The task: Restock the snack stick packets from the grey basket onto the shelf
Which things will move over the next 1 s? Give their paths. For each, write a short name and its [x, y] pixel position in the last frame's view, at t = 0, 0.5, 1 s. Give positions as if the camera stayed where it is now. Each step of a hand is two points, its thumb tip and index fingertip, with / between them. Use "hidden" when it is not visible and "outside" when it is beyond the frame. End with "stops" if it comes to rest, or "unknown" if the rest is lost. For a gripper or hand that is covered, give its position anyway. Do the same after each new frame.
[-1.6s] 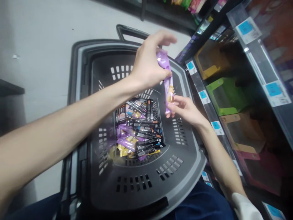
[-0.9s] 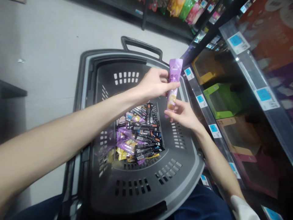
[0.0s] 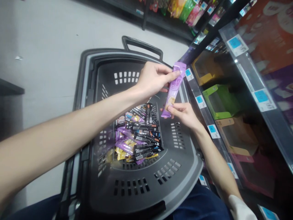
purple stick packet: [174, 89] [171, 87] [178, 80]
left hand: [182, 73]/[175, 78] [179, 66]/[170, 72] [179, 86]/[178, 80]
right hand: [167, 109]/[164, 113] [167, 111]/[175, 97] [181, 95]/[180, 95]

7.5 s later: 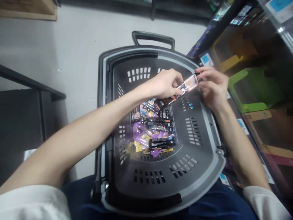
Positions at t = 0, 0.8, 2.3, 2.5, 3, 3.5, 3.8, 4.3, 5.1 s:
black and orange stick packet: [179, 90] [190, 73] [190, 90] [190, 89] [192, 85] [191, 84] [191, 83] [189, 86] [206, 78]
left hand: [181, 94]/[182, 86] [186, 77]/[184, 71] [191, 87]/[187, 89] [191, 96]/[187, 88] [188, 92]/[188, 84] [188, 90]/[189, 87] [188, 89]/[189, 87] [203, 71]/[197, 91] [192, 79]/[187, 70]
right hand: [199, 77]/[195, 76] [187, 89]/[186, 87] [193, 81]/[194, 91] [193, 81]/[195, 91] [191, 89]/[193, 86] [191, 88]/[192, 84] [202, 74]/[192, 80] [202, 78]/[201, 70] [199, 81]/[190, 82]

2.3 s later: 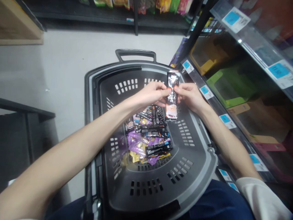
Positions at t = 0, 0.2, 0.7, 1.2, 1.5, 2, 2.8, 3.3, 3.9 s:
black and orange stick packet: [172, 95] [172, 95] [174, 91] [173, 90] [173, 90] [171, 92] [184, 84] [183, 83] [180, 86]
left hand: [173, 92]/[170, 95] [175, 101]/[170, 94] [171, 97]/[171, 90] [171, 96]/[172, 93] [171, 95]/[172, 93] [179, 79]/[178, 96] [172, 86]/[166, 79] [167, 75]/[169, 76] [166, 74]/[167, 77]
right hand: [173, 88]/[177, 96] [173, 88]/[178, 96] [173, 95]/[175, 91] [172, 94]/[174, 90] [179, 81]/[173, 87] [180, 84]/[180, 77] [177, 87]/[172, 88] [177, 86]/[177, 88] [175, 89]/[174, 88]

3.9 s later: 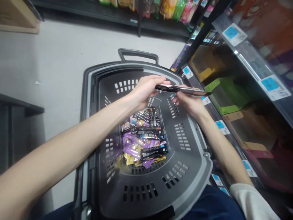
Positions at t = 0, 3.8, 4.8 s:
black and blue stick packet: [154, 152] [154, 152] [155, 126]

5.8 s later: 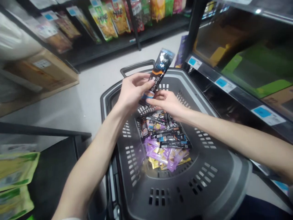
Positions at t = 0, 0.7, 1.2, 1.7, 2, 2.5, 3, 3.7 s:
black and blue stick packet: [157, 75] [159, 77] [159, 79] [158, 81] [160, 80] [166, 74] [171, 80] [172, 66]
left hand: [157, 81]/[151, 77] [157, 76]/[154, 78] [155, 78]/[151, 80] [153, 81]/[150, 80] [154, 80]/[153, 79] [157, 89]/[156, 81] [160, 92]/[159, 76] [161, 90]/[159, 87]
right hand: [144, 101]/[153, 98] [156, 83]/[161, 85] [156, 83]/[159, 85] [157, 80]/[160, 86] [158, 80]/[163, 86] [161, 80]/[164, 80] [163, 79]/[166, 78] [165, 67]/[167, 73]

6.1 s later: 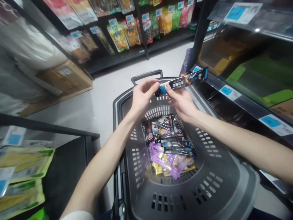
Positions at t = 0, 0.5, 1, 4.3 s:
black and blue stick packet: [181, 82] [174, 83] [159, 85] [201, 99]
left hand: [160, 83]/[158, 82] [156, 82]/[150, 83] [156, 79]/[145, 83] unknown
right hand: [164, 87]/[169, 88] [160, 88]/[161, 99] [166, 98]/[163, 85] [208, 106]/[206, 105]

